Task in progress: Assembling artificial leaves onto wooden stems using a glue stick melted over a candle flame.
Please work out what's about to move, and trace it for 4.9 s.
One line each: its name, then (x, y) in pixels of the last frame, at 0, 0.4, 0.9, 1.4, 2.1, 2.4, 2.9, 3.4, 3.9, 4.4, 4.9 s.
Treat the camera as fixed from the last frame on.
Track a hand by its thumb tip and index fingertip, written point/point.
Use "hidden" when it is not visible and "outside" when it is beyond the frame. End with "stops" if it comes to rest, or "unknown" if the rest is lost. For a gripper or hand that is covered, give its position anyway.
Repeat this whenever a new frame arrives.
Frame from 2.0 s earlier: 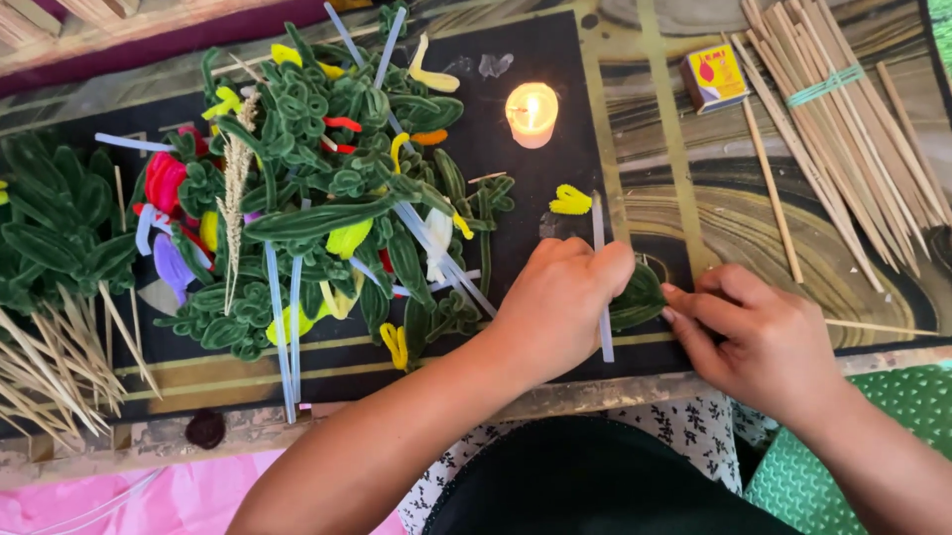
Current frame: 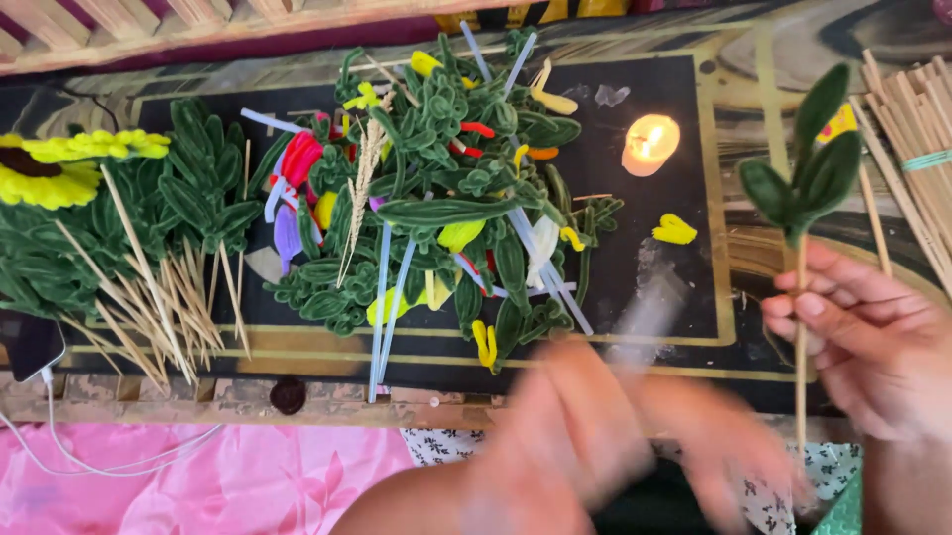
translucent glue stick: (643, 327) (584, 159) (589, 146) (587, 146) (588, 154) (586, 155) (586, 155) (586, 155) (634, 195) (702, 271) (709, 270)
wooden stem with green leaves: (800, 253) (766, 266) (766, 268) (763, 269) (763, 273) (765, 274) (765, 273) (766, 273) (762, 268) (751, 265) (754, 265)
left hand: (494, 391)/(591, 400) (616, 128)/(637, 147) (621, 146)/(616, 138) (618, 147)/(611, 141) (615, 154)/(610, 146) (616, 154)/(610, 148) (616, 154)/(609, 148) (617, 153)/(610, 148) (672, 198)/(681, 173) (724, 274)/(749, 256) (734, 280)/(753, 264)
right hand: (815, 302)/(801, 246) (783, 300)/(766, 264) (778, 308)/(761, 271) (776, 312)/(756, 274) (779, 310)/(756, 273) (780, 309)/(759, 273) (782, 309)/(761, 272) (782, 308)/(761, 271) (772, 321)/(759, 261) (767, 311)/(748, 278) (771, 311)/(756, 275)

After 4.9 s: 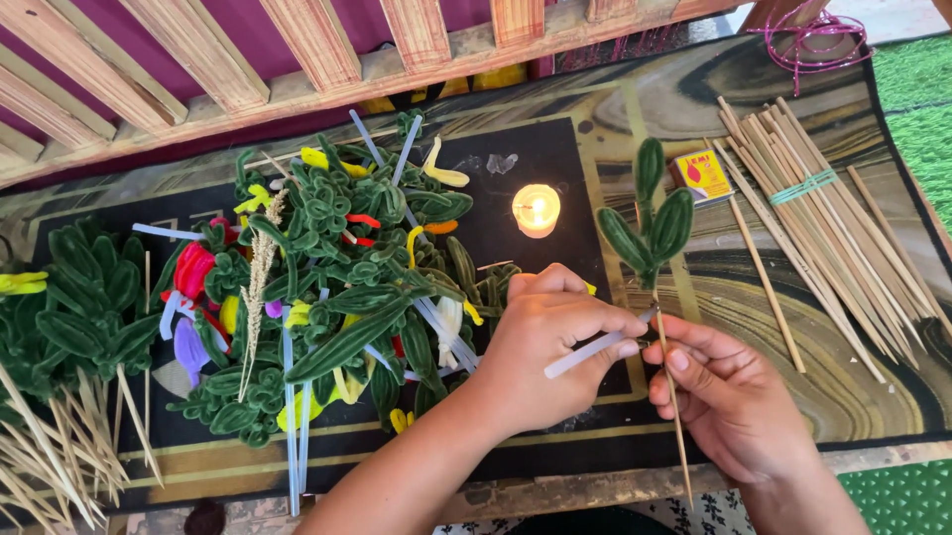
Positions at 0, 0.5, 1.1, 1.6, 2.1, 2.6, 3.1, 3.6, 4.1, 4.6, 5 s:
translucent glue stick: (598, 345) (597, 349) (606, 335) (560, 327) (167, 392) (351, 296) (233, 350) (552, 362) (601, 316) (622, 300) (624, 262)
wooden stem with green leaves: (659, 315) (658, 306) (667, 302) (695, 300) (699, 295) (636, 308) (632, 302) (580, 338) (594, 348) (619, 356) (617, 334)
green pipe-cleaner leaf: hidden hidden hidden hidden hidden hidden (337, 359) (572, 405) hidden hidden hidden
left hand: (625, 351)/(635, 337) (631, 361)/(640, 352) (630, 346)/(637, 332) (596, 333)/(599, 318) (243, 349)/(218, 349) (364, 316)/(359, 303) (319, 365)/(255, 365) (558, 405)/(551, 390) (616, 343)/(599, 329) (635, 328)/(621, 318) (640, 302)/(638, 267)
right hand: (681, 360)/(662, 325) (680, 360)/(664, 342) (687, 357)/(670, 339) (707, 364)/(689, 337) (707, 362)/(687, 344) (667, 372)/(645, 358) (665, 363)/(640, 346) (627, 349)/(605, 341) (623, 367)/(608, 337) (622, 349)/(637, 350) (634, 336)/(652, 344)

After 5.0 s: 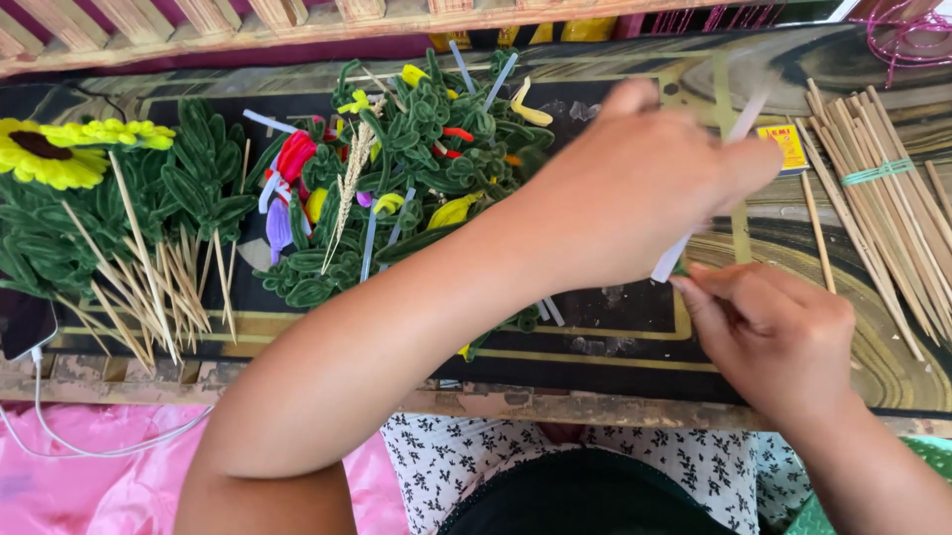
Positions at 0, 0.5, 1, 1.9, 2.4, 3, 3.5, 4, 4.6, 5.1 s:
translucent glue stick: (711, 186) (535, 155) (563, 163) (567, 168) (568, 166) (566, 167) (635, 241) (664, 256) (646, 243) (400, 194)
wooden stem with green leaves: (684, 267) (757, 253) (811, 230) (743, 231) (743, 232) (740, 233) (738, 235) (728, 241) (718, 248) (752, 229)
green pipe-cleaner leaf: hidden (759, 208) (802, 184) (767, 182) (767, 184) (765, 183) (759, 187) (739, 191) (714, 199) (762, 185)
left hand: (719, 227)/(726, 189) (515, 132)/(561, 137) (595, 155)/(598, 151) (590, 171)/(598, 156) (588, 170)/(595, 155) (587, 172)/(596, 158) (659, 245)/(679, 227) (673, 268)/(697, 252) (649, 250)/(666, 243) (438, 186)/(452, 148)
right hand: (694, 282)/(712, 290) (761, 261)/(779, 265) (809, 243)/(828, 246) (763, 259)/(755, 241) (762, 259)/(757, 241) (759, 259)/(753, 241) (755, 260)/(747, 249) (742, 267)/(732, 252) (736, 276)/(729, 258) (762, 266)/(757, 250)

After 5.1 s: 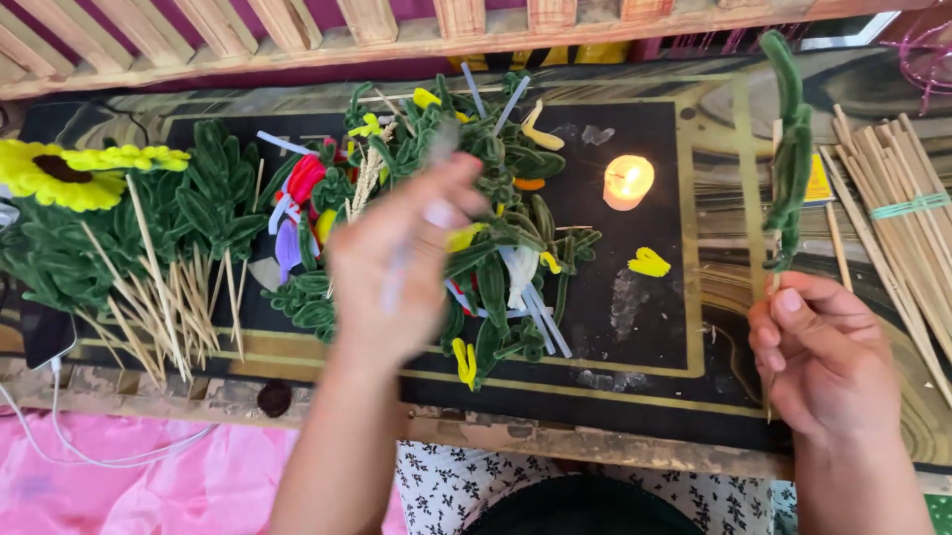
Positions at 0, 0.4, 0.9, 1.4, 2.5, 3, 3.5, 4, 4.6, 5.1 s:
translucent glue stick: (416, 220) (457, 186) (365, 186) (354, 168) (697, 278) (637, 345) (542, 281) (594, 309) (673, 259) (644, 246)
wooden stem with green leaves: (779, 260) (766, 255) (756, 256) (740, 261) (694, 239) (733, 264) (749, 268) (705, 281) (684, 287) (678, 298)
green pipe-cleaner leaf: (791, 215) (777, 210) (771, 212) (753, 212) (696, 192) (743, 210) (770, 213) (715, 223) (697, 214) (677, 226)
green pipe-cleaner leaf: hidden hidden (427, 191) (425, 178) hidden (672, 321) (637, 320) (649, 329) hidden hidden
left hand: (456, 212)/(470, 176) (457, 216)/(461, 196) (412, 213)/(379, 191) (419, 201)/(366, 168) (702, 309)/(699, 290) (670, 371)/(657, 360) (620, 317)/(554, 292) (627, 335)/(627, 329) (692, 317)/(698, 286) (675, 312)/(684, 276)
right hand: (790, 300)/(785, 283) (782, 294)/(775, 279) (770, 292)/(768, 279) (753, 304)/(750, 285) (713, 304)/(715, 287) (724, 316)/(739, 283) (699, 345)/(750, 286) (712, 346)/(719, 296) (688, 332)/(701, 310) (673, 325)/(701, 307)

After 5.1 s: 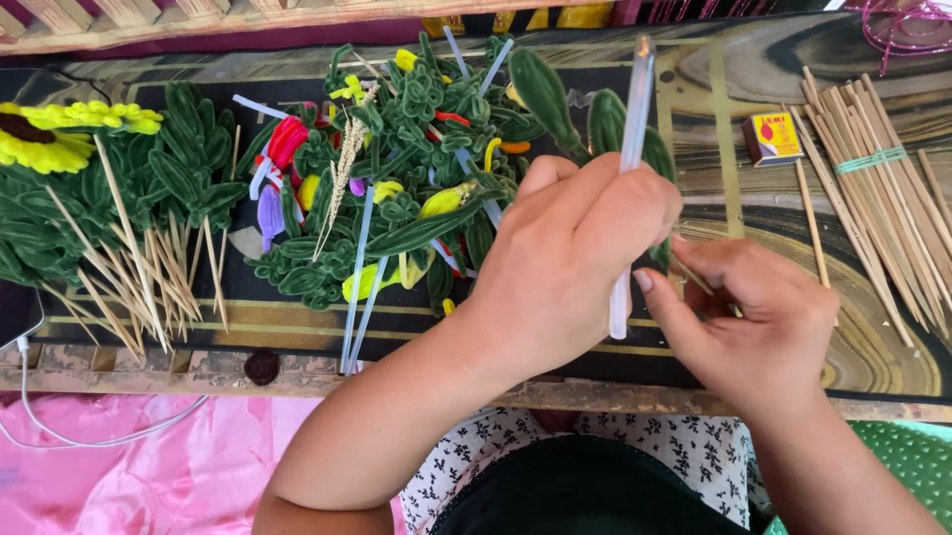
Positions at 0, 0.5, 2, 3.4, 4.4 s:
translucent glue stick: (631, 186) (604, 206) (538, 280) (598, 336) (512, 274)
wooden stem with green leaves: (662, 245) (655, 243) (668, 253) (700, 210) (654, 245)
green pipe-cleaner leaf: (659, 178) (666, 180) (694, 208) (770, 153) (685, 201)
green pipe-cleaner leaf: hidden hidden (633, 270) (663, 182) (617, 247)
left hand: (661, 252)/(671, 212) (649, 244)/(643, 224) (599, 274)/(551, 274) (648, 329)/(608, 344) (599, 265)/(529, 270)
right hand: (655, 277)/(682, 257) (663, 259)/(703, 228) (685, 268)/(699, 274) (678, 235)/(702, 195) (666, 258)/(679, 244)

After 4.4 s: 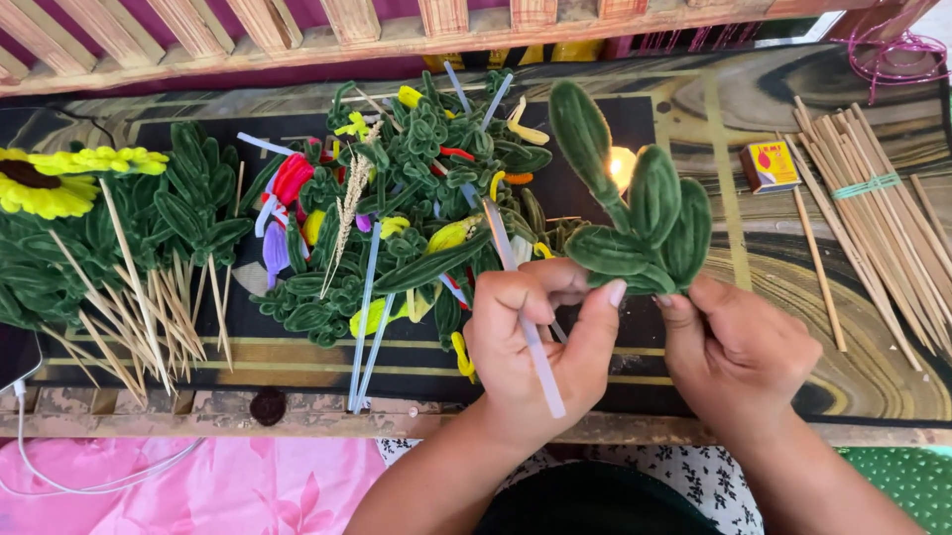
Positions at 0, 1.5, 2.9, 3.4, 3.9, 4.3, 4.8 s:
translucent glue stick: (524, 309) (528, 329) (172, 399) (66, 398) (322, 304) (375, 275) (360, 328)
wooden stem with green leaves: (666, 282) (662, 266) (68, 270) (19, 322) (60, 295) stops
green pipe-cleaner leaf: (687, 230) (675, 215) hidden hidden hidden hidden hidden
green pipe-cleaner leaf: (625, 278) (645, 259) hidden hidden hidden hidden hidden
left hand: (609, 298)/(541, 306) (610, 333)/(550, 326) (192, 339)/(142, 364) (82, 377)/(48, 384) (376, 280)/(350, 299) (431, 262)/(405, 279) (407, 310)/(385, 327)
right hand: (670, 286)/(683, 272) (667, 286)/(660, 278) (765, 284)/(756, 267) unknown

